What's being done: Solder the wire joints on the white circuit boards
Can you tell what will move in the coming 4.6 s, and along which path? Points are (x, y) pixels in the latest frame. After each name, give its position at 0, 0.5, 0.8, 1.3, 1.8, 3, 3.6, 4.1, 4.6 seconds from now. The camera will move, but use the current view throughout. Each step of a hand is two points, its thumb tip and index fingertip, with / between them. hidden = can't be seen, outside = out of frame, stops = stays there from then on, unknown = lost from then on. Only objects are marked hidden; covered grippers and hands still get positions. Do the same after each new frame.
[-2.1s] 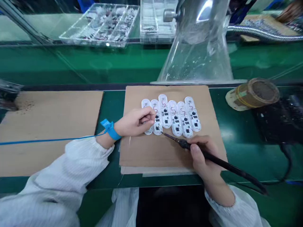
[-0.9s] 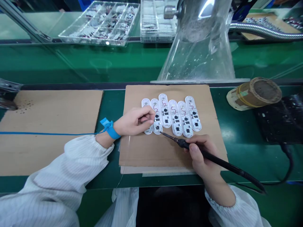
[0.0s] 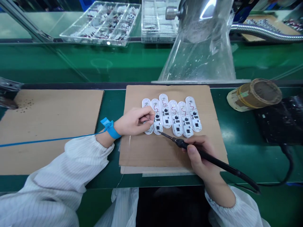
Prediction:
black soldering iron: (196, 150) (194, 150) (195, 150) (201, 151) (189, 150) (185, 149) (183, 148) (189, 146) hidden
thin solder wire: (152, 124) (151, 125) (151, 124) (141, 114) (137, 127) (140, 127) (139, 127) (137, 123) (128, 101)
left hand: (151, 122)/(149, 123) (150, 124)/(149, 124) (149, 123)/(148, 123) (140, 114)/(139, 114) (135, 125)/(133, 125) (137, 127)/(136, 127) (135, 126)/(135, 126) (133, 120)/(131, 120) (127, 100)/(124, 98)
right hand: (185, 145)/(185, 142) (181, 147)/(183, 142) (184, 146)/(185, 142) (193, 145)/(192, 142) (179, 144)/(179, 140) (176, 146)/(176, 141) (172, 146)/(173, 141) (180, 143)/(180, 138) unknown

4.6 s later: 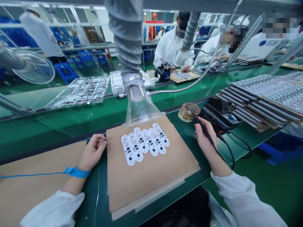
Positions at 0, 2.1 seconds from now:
brown cardboard sheet: (147, 154) (148, 141)
set of white oval circuit boards: (145, 143) (144, 130)
left hand: (107, 141)/(104, 140) (104, 148)/(110, 147)

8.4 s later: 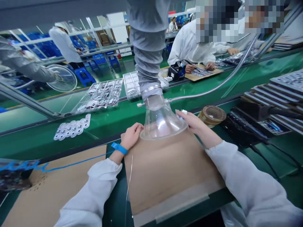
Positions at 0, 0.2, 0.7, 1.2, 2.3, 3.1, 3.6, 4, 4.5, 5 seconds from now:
thin solder wire: (132, 161) (127, 156) (145, 180) (152, 157) (146, 149) (145, 146) (148, 144) (146, 144) (151, 147) (154, 154)
small white rectangular circuit board: hidden hidden hidden (170, 151) (167, 170) (171, 171) stops
small white rectangular circuit board: hidden hidden hidden (164, 156) (164, 156) (170, 152) (164, 158) (164, 159) (166, 164) (167, 166)
small white rectangular circuit board: hidden hidden hidden (157, 148) (157, 148) (157, 148) (157, 148) (161, 152) (163, 157) (167, 161)
small white rectangular circuit board: hidden hidden hidden hidden (150, 141) (148, 142) (148, 140) (149, 144) (151, 144) (161, 149)
left hand: (142, 128)/(143, 133) (130, 131)/(132, 140) (159, 150)/(157, 145) (151, 150)/(151, 150) (146, 145)/(149, 137) (147, 145)/(148, 140) (145, 141)/(147, 140) (143, 142)/(150, 142) (146, 144)/(154, 143) (150, 150)/(159, 153)
right hand: (172, 105)/(174, 112) (176, 133)/(184, 139) (160, 151)/(154, 143) (172, 146)/(162, 144) (177, 174)/(172, 176) (175, 150)/(175, 149) (159, 159)/(159, 154) (166, 150)/(162, 151) (168, 163)/(165, 157) (171, 162)/(170, 157)

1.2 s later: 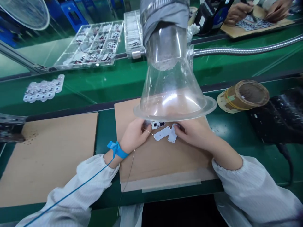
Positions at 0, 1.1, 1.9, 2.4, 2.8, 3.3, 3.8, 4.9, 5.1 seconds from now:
thin solder wire: (149, 132) (143, 123) (143, 120) (146, 118) (144, 118) (150, 122) (152, 131) (132, 154) (132, 154)
small white rectangular circuit board: (173, 134) (162, 155) (167, 161) stops
small white rectangular circuit board: (162, 134) (162, 134) (171, 133) (162, 136) (162, 137) (163, 143) (164, 146) (165, 150) (165, 150)
small white rectangular circuit board: (158, 125) (158, 125) (158, 125) (158, 125) (160, 130) (162, 136) (165, 143) stops
small white rectangular circuit board: hidden (149, 116) (147, 116) (147, 114) (148, 119) (150, 119) (161, 127) (161, 134) (160, 133)
left hand: (149, 125)/(149, 125) (143, 119)/(149, 111) (145, 119)/(147, 114) (143, 115)/(146, 113) (141, 116)/(149, 117) (145, 119)/(154, 118) (148, 125)/(158, 130) (152, 130)/(160, 134) (152, 131)/(161, 135)
right hand: (175, 126)/(164, 121) (173, 155)/(168, 157) (178, 131)/(179, 130) (156, 137)/(158, 131) (167, 129)/(161, 128) (166, 142)/(164, 136) (169, 143)/(170, 137) (170, 134)/(167, 130) (168, 130)/(167, 128)

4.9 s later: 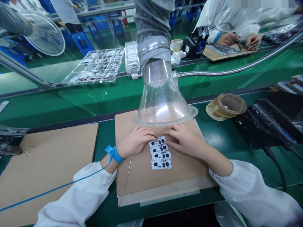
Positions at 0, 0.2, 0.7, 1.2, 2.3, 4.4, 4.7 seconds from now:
thin solder wire: (130, 163) (130, 163) (148, 150) (146, 147) (148, 145) hidden (132, 151)
left hand: (149, 138)/(156, 142) (149, 138)/(157, 143) (150, 142)/(159, 149) (148, 140)/(157, 144) (148, 138)/(157, 142) unknown
right hand: (165, 141)/(163, 137) (164, 138)/(163, 136) (165, 139)/(163, 139) (168, 144)/(162, 138) (177, 120)/(171, 117) (171, 48)/(172, 49) unknown

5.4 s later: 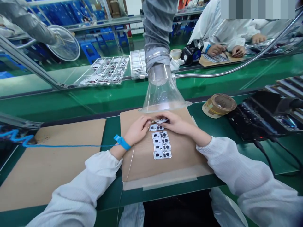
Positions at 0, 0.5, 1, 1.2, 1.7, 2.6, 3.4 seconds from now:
thin solder wire: (133, 151) (132, 153) (133, 152) (146, 127) (142, 121) (137, 146) (137, 147)
left hand: (150, 122)/(154, 120) (157, 130)/(156, 120) (155, 130)/(155, 118) (150, 121)/(147, 119) (145, 116)/(143, 112) (153, 110)/(154, 109) (152, 113)/(155, 113)
right hand: (158, 124)/(154, 119) (162, 116)/(163, 121) (162, 120)/(158, 120) (165, 111)/(164, 114) (159, 112)/(156, 111) (163, 128)/(161, 126) (164, 131)/(162, 132)

